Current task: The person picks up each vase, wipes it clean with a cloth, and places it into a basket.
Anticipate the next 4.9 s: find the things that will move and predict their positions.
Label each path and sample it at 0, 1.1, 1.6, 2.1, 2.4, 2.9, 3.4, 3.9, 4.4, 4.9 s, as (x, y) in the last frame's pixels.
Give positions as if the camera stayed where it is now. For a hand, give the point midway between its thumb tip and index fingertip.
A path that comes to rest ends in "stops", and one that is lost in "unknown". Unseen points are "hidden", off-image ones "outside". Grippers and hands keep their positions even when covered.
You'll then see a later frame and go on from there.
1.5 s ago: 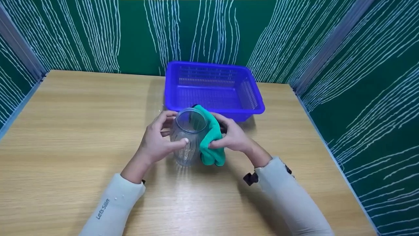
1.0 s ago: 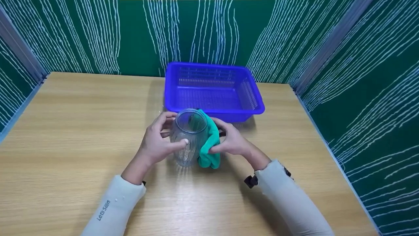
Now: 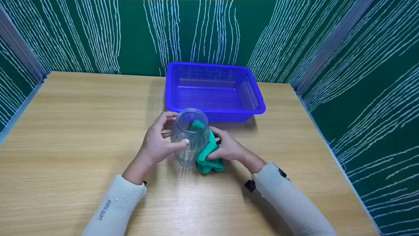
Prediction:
green cloth: (209, 150) (208, 154) (207, 154) (209, 150) (210, 149) (211, 144) (212, 136) stops
right hand: (211, 143) (208, 150) (207, 151) (211, 145) (214, 141) (215, 136) (215, 127) (214, 123) stops

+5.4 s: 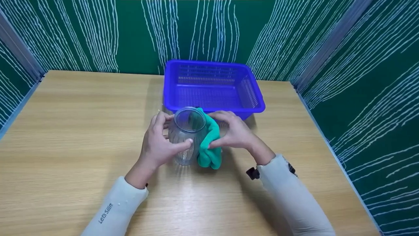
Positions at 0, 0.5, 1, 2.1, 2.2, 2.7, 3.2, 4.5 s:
green cloth: (210, 140) (208, 146) (207, 149) (207, 152) (207, 152) (209, 151) (210, 151) (214, 134)
right hand: (214, 130) (213, 135) (212, 139) (209, 145) (209, 145) (211, 142) (214, 139) (215, 121)

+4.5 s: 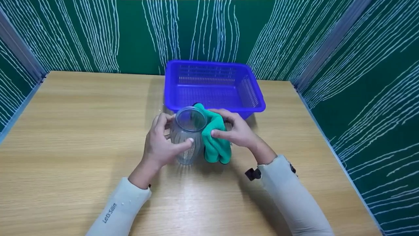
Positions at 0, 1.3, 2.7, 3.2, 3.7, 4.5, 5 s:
green cloth: (215, 134) (213, 133) (211, 140) (209, 146) (209, 151) stops
right hand: (216, 120) (212, 125) (214, 133) (212, 138) (210, 144) (208, 150) (209, 147)

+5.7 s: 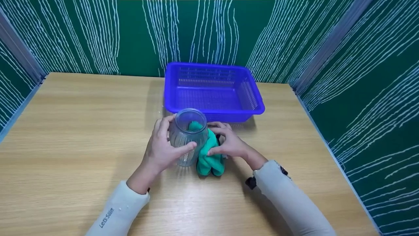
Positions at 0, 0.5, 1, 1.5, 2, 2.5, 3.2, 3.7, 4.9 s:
green cloth: (210, 150) (210, 148) (212, 143) (214, 135) (214, 136) (214, 137) (213, 137) (212, 138) (209, 145)
right hand: (212, 141) (214, 137) (215, 131) (214, 122) (211, 123) (211, 125) (211, 126) (211, 130) (212, 138)

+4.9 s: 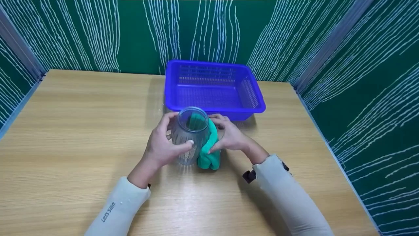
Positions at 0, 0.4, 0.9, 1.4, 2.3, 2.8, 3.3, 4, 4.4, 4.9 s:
green cloth: (209, 143) (209, 147) (209, 150) (208, 152) (207, 154) (207, 154) (212, 151) (214, 151) (216, 145) (218, 131)
right hand: (213, 136) (212, 140) (210, 144) (208, 147) (206, 150) (208, 150) (212, 144) (214, 144) (219, 138) (222, 122)

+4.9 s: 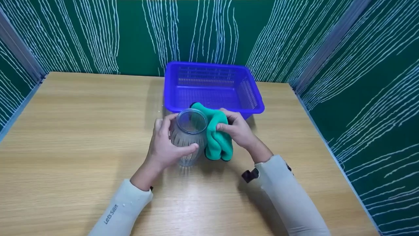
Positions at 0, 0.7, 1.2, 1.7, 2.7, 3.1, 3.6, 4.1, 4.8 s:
green cloth: (217, 131) (214, 133) (213, 135) (212, 138) (208, 144) (208, 148) (207, 152) (208, 150) (210, 149)
right hand: (220, 122) (213, 123) (211, 124) (211, 128) (211, 140) (209, 144) (206, 149) (209, 144) (213, 139)

